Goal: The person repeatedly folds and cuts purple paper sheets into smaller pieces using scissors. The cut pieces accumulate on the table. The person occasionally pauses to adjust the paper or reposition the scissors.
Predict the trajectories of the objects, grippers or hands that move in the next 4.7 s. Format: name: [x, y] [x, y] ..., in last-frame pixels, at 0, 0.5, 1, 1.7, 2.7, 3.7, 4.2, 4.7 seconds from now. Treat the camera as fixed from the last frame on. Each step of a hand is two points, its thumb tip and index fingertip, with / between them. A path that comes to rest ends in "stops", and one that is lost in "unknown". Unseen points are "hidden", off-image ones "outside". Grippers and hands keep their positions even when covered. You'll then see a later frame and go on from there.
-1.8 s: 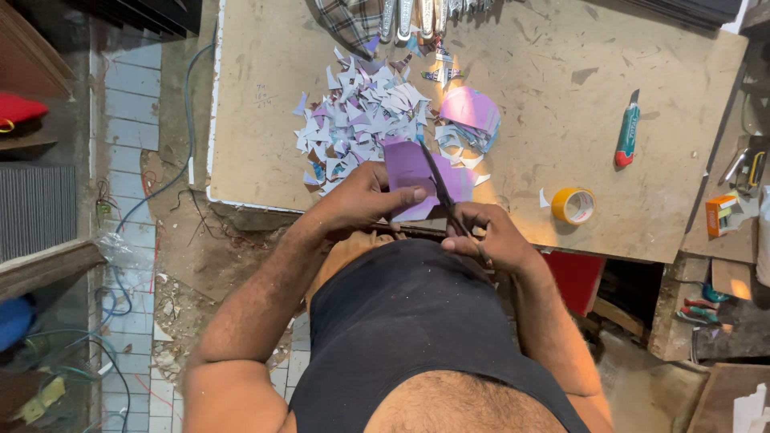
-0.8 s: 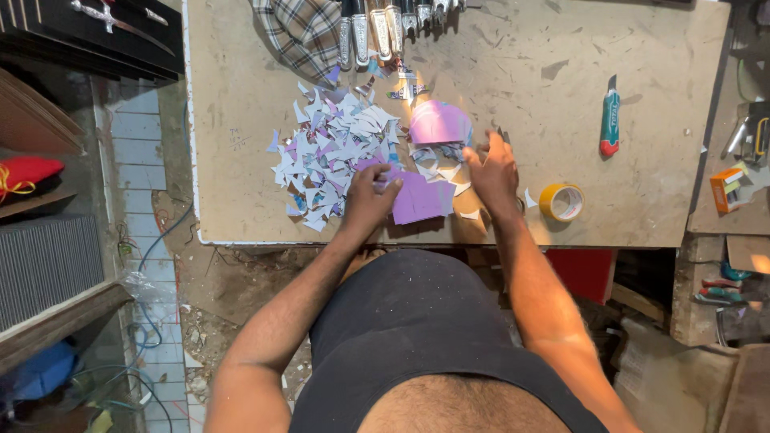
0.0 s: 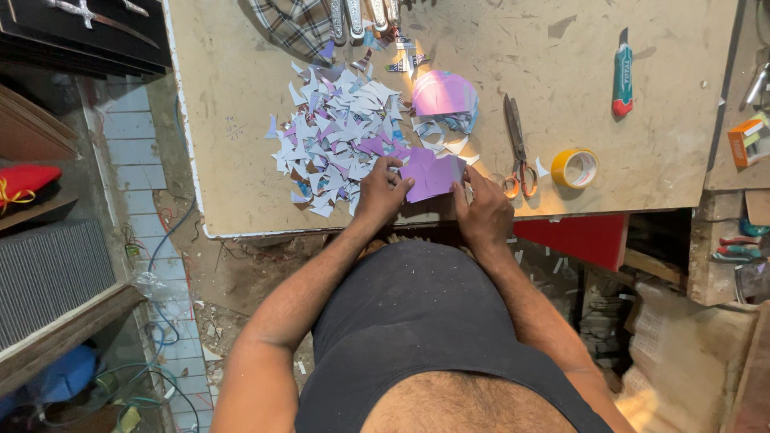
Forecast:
stack of notched purple sheets: [430, 174] [426, 176] [431, 176] [447, 179] [469, 185] [464, 184] [466, 183] [476, 182]
left hand: [410, 181]/[398, 166] [412, 180]/[400, 162] [415, 181]/[403, 162] [428, 182]/[411, 167] [453, 193]/[459, 179] [447, 190]/[446, 171] [452, 190]/[448, 170] [458, 186]/[467, 171]
right hand: [456, 185]/[467, 168] [447, 188]/[458, 168] [456, 187]/[462, 175] [468, 195]/[478, 166] [462, 201]/[479, 170] [478, 202]/[475, 173] [481, 187]/[479, 162] [471, 192]/[476, 160]

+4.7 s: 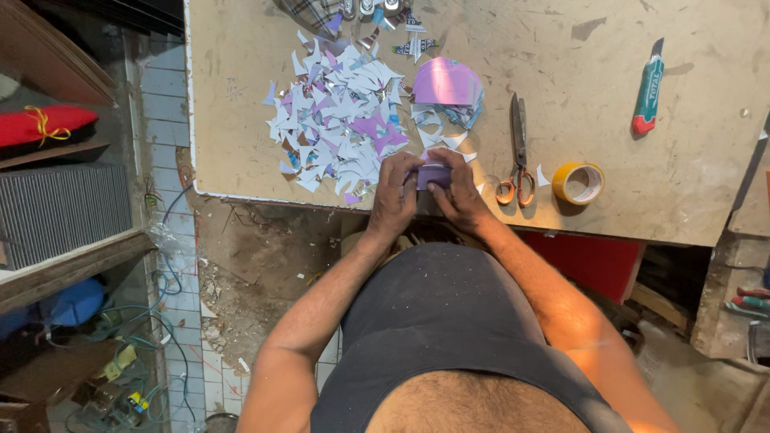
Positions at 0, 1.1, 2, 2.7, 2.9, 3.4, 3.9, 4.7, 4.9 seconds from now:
large metal scissors: [519, 154] [519, 154] [519, 154] [519, 154] [512, 151] [507, 178] [396, 224] stops
purple paper sheet: hidden [391, 165] [423, 165] [407, 132] [356, 130] [325, 169] [305, 198] [290, 207] [287, 217]
stack of notched purple sheets: [432, 176] [437, 171] [424, 181] [417, 170] stops
left hand: [414, 178]/[421, 162] [379, 177]/[375, 156] [411, 180]/[416, 169] [402, 124]/[410, 125] [348, 117]/[358, 119] [320, 149]/[340, 151] [300, 176]/[320, 176] [297, 185]/[315, 190] [296, 190]/[315, 199]
right hand: [432, 187]/[436, 153] [461, 170]/[458, 170] [432, 181]/[430, 171] [437, 162]/[441, 141] [505, 176]/[518, 172] [466, 223]/[467, 215] [306, 268]/[331, 223] [334, 260]/[338, 248] [342, 265]/[353, 260]

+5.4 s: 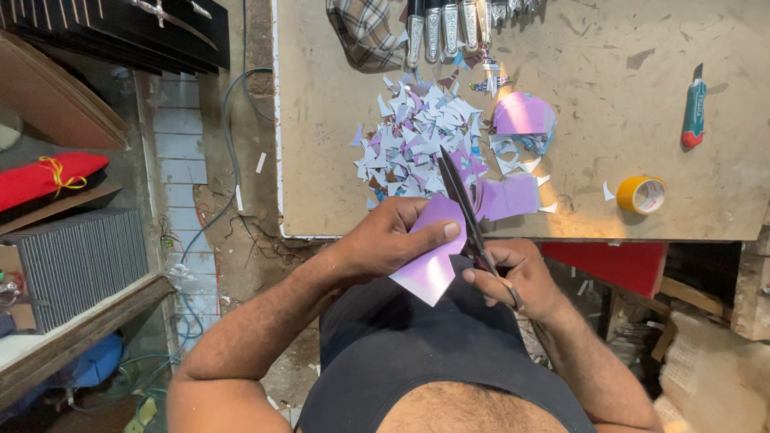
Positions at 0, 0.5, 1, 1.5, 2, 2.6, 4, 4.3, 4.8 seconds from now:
large metal scissors: [469, 225] [511, 207] [482, 236] [481, 231] [483, 227] [470, 218] [555, 185] stops
purple paper sheet: [433, 249] [446, 233] [440, 191] [437, 193] [440, 199] [431, 199] [504, 116] stops
stack of notched purple sheets: [509, 196] [509, 196] [509, 196] [509, 196] [509, 196] [509, 196] [476, 194] [478, 198] [481, 200]
left hand: [453, 229]/[456, 244] [450, 223]/[461, 228] [457, 196]/[468, 195] [458, 196]/[467, 193] [456, 206]/[459, 210] [444, 208]/[448, 217] [450, 202]/[434, 190] stops
right hand: [468, 277]/[478, 281] [469, 259]/[474, 254] [464, 302]/[463, 246] [450, 269]/[454, 240] [466, 273]/[475, 267] [472, 264]/[484, 255] [492, 205]/[502, 188] [497, 214]/[507, 189] [499, 208]/[504, 190]

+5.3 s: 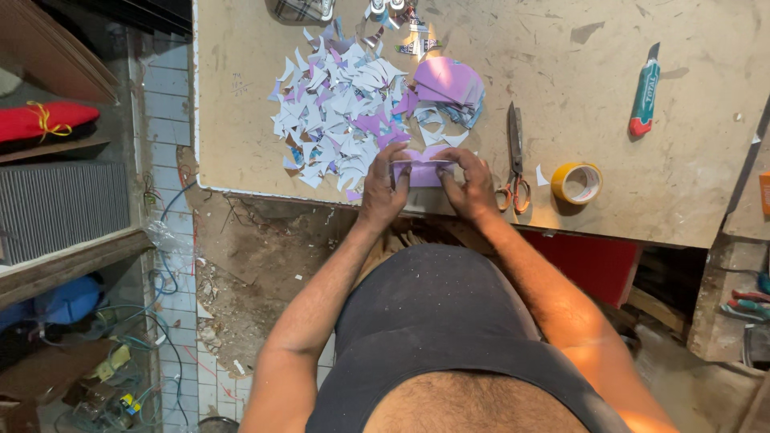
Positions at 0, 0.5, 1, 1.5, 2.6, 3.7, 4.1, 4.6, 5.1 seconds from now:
large metal scissors: [515, 162] [515, 162] [515, 162] [511, 145] [394, 209] [396, 211] [406, 194] [412, 165] [358, 188]
purple paper sheet: [419, 171] [425, 173] [430, 153] [350, 127] [341, 177] [316, 209] [320, 203] [337, 191] [310, 142]
stack of notched purple sheets: [419, 179] [427, 180] [419, 161] stops
left hand: [410, 171]/[404, 146] [413, 174]/[420, 160] [422, 159]/[409, 131] [345, 112]/[358, 115] [314, 149]/[341, 147] [312, 183]/[339, 197] [315, 172]/[335, 193] [317, 190]/[336, 184] [295, 139]/[315, 143]
right hand: [442, 175]/[442, 161] [431, 178]/[434, 155] [441, 160]/[448, 149] [491, 170]/[510, 159] [331, 263]/[351, 215] [367, 259]/[386, 254] [378, 239]/[382, 235] [358, 216]/[366, 207] [305, 250]/[338, 201]

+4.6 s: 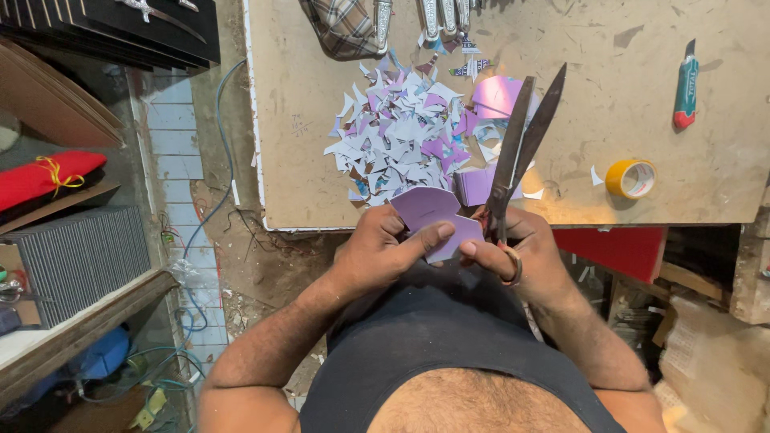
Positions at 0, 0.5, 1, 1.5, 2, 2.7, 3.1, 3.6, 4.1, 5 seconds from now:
large metal scissors: [505, 192] [473, 221] [479, 221] [508, 190] [558, 159] [557, 167] stops
purple paper sheet: [436, 223] [424, 182] [435, 188] [436, 181] [443, 169] [503, 99] stops
left hand: [445, 229]/[453, 219] [441, 187]/[449, 186] [447, 194]/[454, 186] [448, 191]/[450, 200] [457, 168]/[460, 172] [446, 193]/[429, 187] [448, 190]/[432, 186] [452, 188]/[436, 184] stops
right hand: [468, 246]/[466, 235] [448, 287]/[449, 233] [464, 273]/[462, 242] [498, 230]/[504, 230] [529, 182]/[536, 175] [490, 188]/[508, 175] [489, 200]/[512, 182] [490, 199]/[509, 182] [489, 193]/[509, 184] [491, 191]/[510, 179]

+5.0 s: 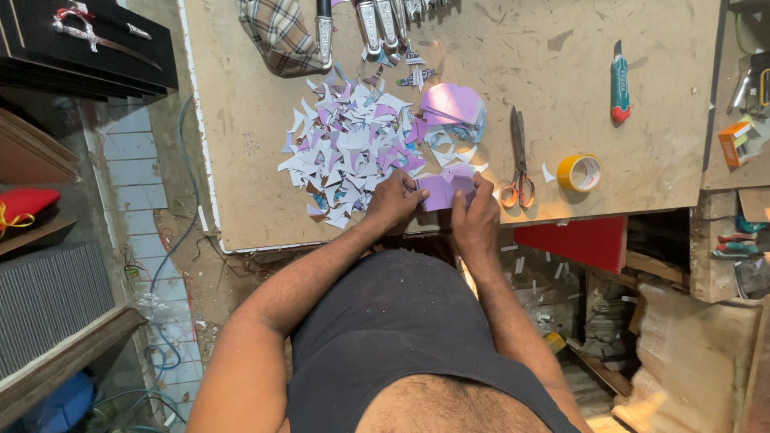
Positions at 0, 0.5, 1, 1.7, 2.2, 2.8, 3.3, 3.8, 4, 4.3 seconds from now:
large metal scissors: [519, 161] [519, 161] [519, 161] [519, 161] [520, 182] [463, 240] [449, 239] [446, 244] [440, 229] [469, 213]
purple paper sheet: hidden [449, 193] [444, 194] [457, 154] [401, 182] [442, 227] [423, 240] [405, 271] [401, 266] [408, 234]
stack of notched purple sheets: [445, 189] [450, 193] [459, 182] [467, 193] stops
left hand: [426, 194]/[409, 189] [430, 192]/[415, 167] [429, 197]/[441, 179] [458, 146]/[459, 149] [399, 165]/[405, 167] [437, 209]/[442, 204] [427, 214]/[429, 218] [423, 244]/[430, 249] [419, 237]/[425, 251] [407, 215]/[420, 218]
right hand: [458, 192]/[475, 179] [468, 194]/[478, 171] [454, 203]/[455, 185] [467, 176]/[473, 162] [502, 216]/[508, 214] [438, 308]/[433, 271] [436, 285]/[428, 271] [452, 296]/[444, 273] [443, 284]/[444, 278] [445, 276]/[442, 247]

